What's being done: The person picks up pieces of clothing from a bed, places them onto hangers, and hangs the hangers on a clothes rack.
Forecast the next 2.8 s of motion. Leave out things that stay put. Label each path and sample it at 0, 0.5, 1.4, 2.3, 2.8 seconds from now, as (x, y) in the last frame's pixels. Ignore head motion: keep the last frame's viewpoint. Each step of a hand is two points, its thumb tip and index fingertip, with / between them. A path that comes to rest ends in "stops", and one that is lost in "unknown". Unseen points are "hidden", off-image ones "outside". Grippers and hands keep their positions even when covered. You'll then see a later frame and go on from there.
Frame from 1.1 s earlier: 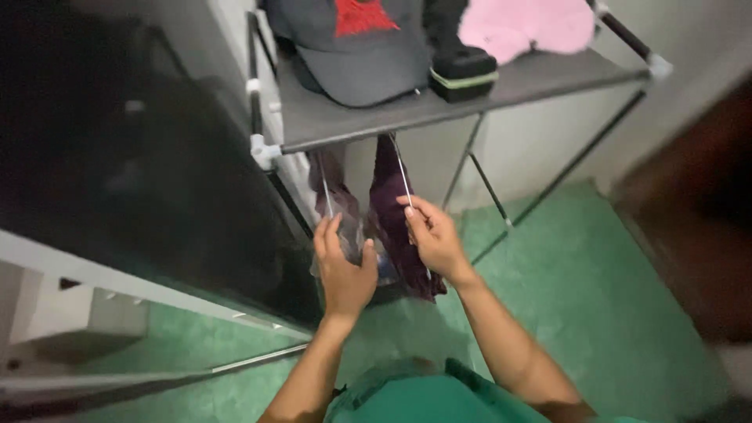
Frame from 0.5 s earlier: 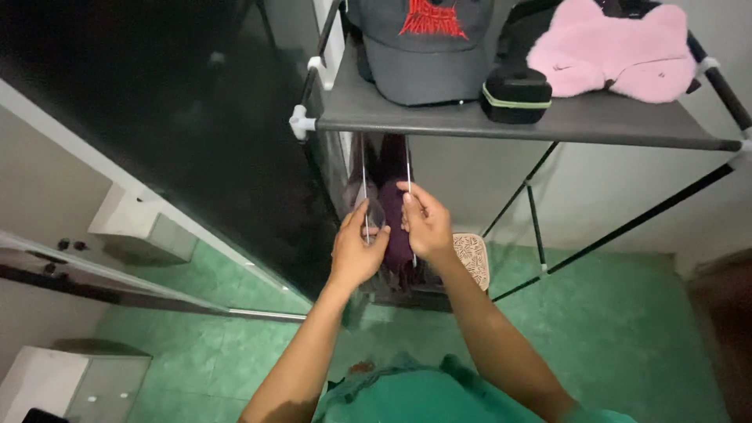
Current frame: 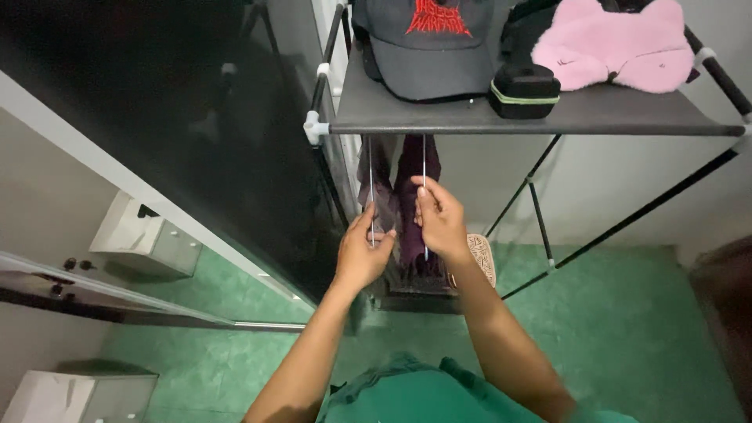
dark purple garment on hanger: (412, 208) (407, 211) (424, 215) (380, 241) hidden
grey-mauve garment on hanger: (376, 197) (369, 196) (379, 211) (349, 273) hidden
left hand: (392, 234)/(372, 203) (395, 235)/(376, 203) (390, 236)/(368, 205) (280, 362)/(271, 341) outside
right hand: (419, 191)/(410, 181) (423, 182)/(414, 173) (437, 185)/(427, 178) (278, 354)/(271, 349) outside

